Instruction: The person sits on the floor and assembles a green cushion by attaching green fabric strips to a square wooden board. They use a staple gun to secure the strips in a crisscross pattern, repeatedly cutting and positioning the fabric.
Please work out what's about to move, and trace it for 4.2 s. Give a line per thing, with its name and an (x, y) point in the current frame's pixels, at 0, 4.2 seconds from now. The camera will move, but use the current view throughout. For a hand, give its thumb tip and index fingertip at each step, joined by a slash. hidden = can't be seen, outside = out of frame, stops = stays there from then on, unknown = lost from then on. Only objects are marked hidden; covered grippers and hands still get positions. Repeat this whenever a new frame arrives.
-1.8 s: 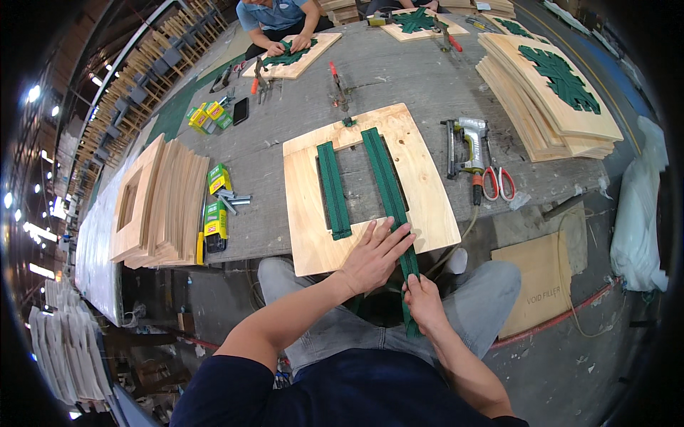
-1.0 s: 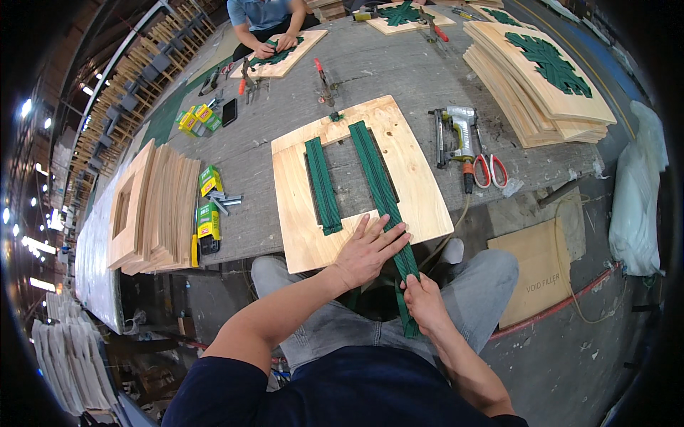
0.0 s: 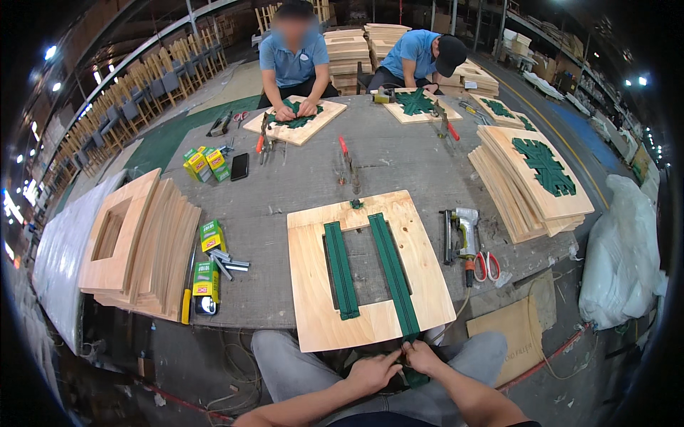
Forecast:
pneumatic staple gun: (465, 233) (439, 319)
left hand: (400, 370)/(398, 355) (422, 333)/(418, 325)
right hand: (402, 342)/(403, 353) (425, 320)/(435, 299)

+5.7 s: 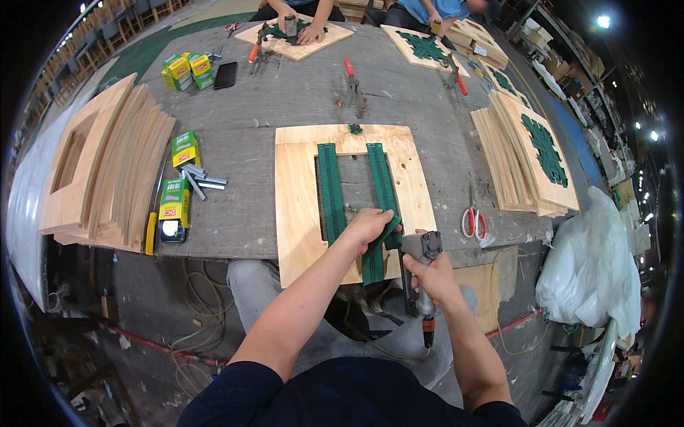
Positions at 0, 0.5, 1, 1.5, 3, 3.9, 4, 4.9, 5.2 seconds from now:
pneumatic staple gun: (420, 262) (413, 266) (436, 235) (439, 202) stops
red-handled scissors: (472, 218) (472, 218) (472, 218) hidden (418, 253) (472, 223) stops
green webbing strip: hidden hidden hidden hidden hidden (365, 253) (375, 243) (397, 254) (392, 267)
left hand: (393, 210)/(398, 221) (394, 210)/(398, 223) (396, 243)/(385, 248) (393, 246)/(380, 251) (388, 221)/(387, 234) (360, 231)/(369, 225) (369, 231)/(378, 221) (396, 267)/(404, 254) (384, 261)/(385, 257)
right hand: (404, 257)/(413, 238) (395, 262)/(402, 241) (436, 208)/(431, 215) (451, 198)/(457, 201) (422, 264)/(425, 243) (466, 223)/(476, 217) (476, 221)/(485, 213) (416, 240)/(405, 235) (402, 256)/(399, 256)

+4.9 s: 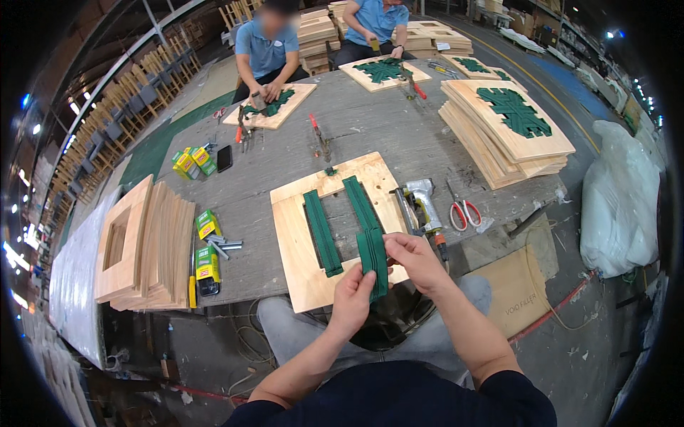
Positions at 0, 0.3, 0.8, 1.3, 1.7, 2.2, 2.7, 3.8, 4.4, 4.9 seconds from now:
green webbing strip: (373, 262) (376, 274) (366, 283) (363, 280) (364, 282) (356, 265) (357, 237) stops
left hand: (374, 272)/(381, 260) (365, 271)/(368, 267) (355, 269)/(356, 275) (364, 278)/(357, 273) (359, 273)/(355, 268) (346, 244)/(344, 240) (340, 217)/(333, 202) (343, 206)/(335, 190) unknown
right hand: (386, 245)/(377, 243) (381, 262)/(380, 263) (375, 271)/(373, 265) (374, 270)/(371, 264) (370, 268)/(369, 262) (354, 237)/(353, 234) (341, 184)/(343, 183) (341, 185)/(345, 181) (422, 201)/(436, 196) (428, 212)/(435, 207)

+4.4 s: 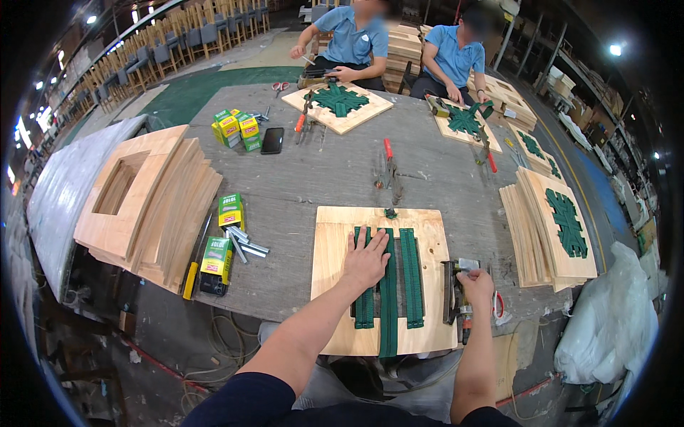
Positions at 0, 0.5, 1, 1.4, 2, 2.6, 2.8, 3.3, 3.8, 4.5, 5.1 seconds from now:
pneumatic staple gun: (463, 284) (464, 287) (435, 258) (411, 242) (407, 243) (401, 244) (400, 244) (405, 245) (410, 243) (473, 270) (473, 275)
right hand: (459, 275)/(472, 274) (459, 286)/(466, 284) (427, 235)/(430, 242) (397, 225)/(403, 228) (392, 228)/(395, 231) (386, 229)/(390, 233) (385, 230)/(389, 233) (388, 232)/(393, 235) (392, 231)/(400, 232) (473, 248)/(469, 257) (463, 342)/(458, 337)

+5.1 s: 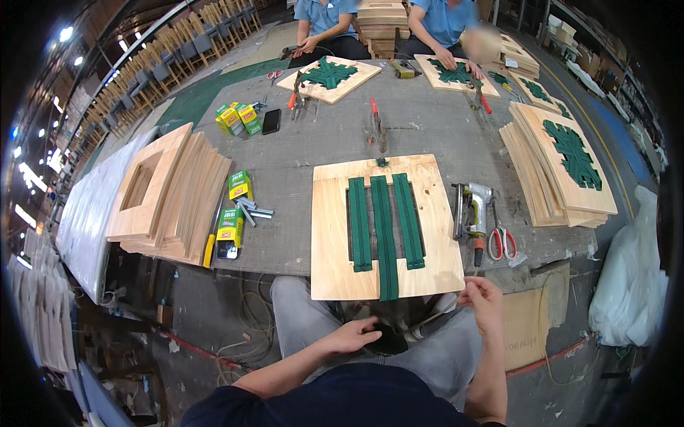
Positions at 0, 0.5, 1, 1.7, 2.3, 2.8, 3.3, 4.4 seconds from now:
green webbing strip: (385, 237) (391, 258) (388, 251) (384, 241) (385, 242) (384, 242) (387, 242) (399, 238)
left hand: (381, 333)/(379, 322) (405, 343)/(412, 348) (371, 343)/(369, 332) (379, 296)/(402, 271) (380, 299)/(403, 277) (380, 296)/(403, 279) (381, 321)/(374, 311) (371, 280)/(386, 270)
right hand: (470, 284)/(465, 279) (424, 286)/(407, 295) (392, 281)/(383, 290) (391, 303)/(385, 314) (393, 311)/(387, 322) (393, 313)/(387, 324) (388, 313)/(385, 319) (479, 211)/(490, 214)

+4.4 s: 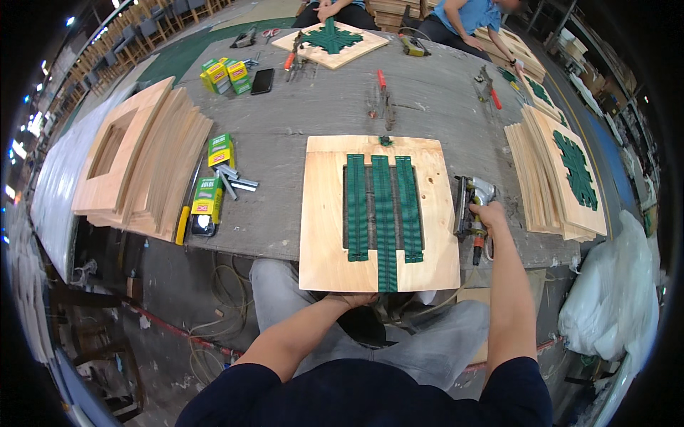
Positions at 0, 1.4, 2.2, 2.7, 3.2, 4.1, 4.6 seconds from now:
pneumatic staple gun: (474, 207) (413, 285) (395, 286) (427, 290) (414, 276) (407, 280) (398, 279)
green webbing strip: (385, 224) (388, 224) (385, 213) (379, 229) (377, 219) (379, 217) (374, 211)
left hand: (352, 266)/(370, 257) (386, 288)/(381, 274) (380, 285)/(374, 273) (391, 300)/(393, 306) (382, 221)/(388, 233) (386, 223)/(390, 239) (378, 221)/(385, 234)
right hand: (469, 205)/(479, 209) (394, 283)/(396, 281) (375, 285)/(379, 283) (414, 284)/(432, 259) (394, 270)/(410, 242) (384, 275)/(399, 247) (380, 275)/(392, 250)

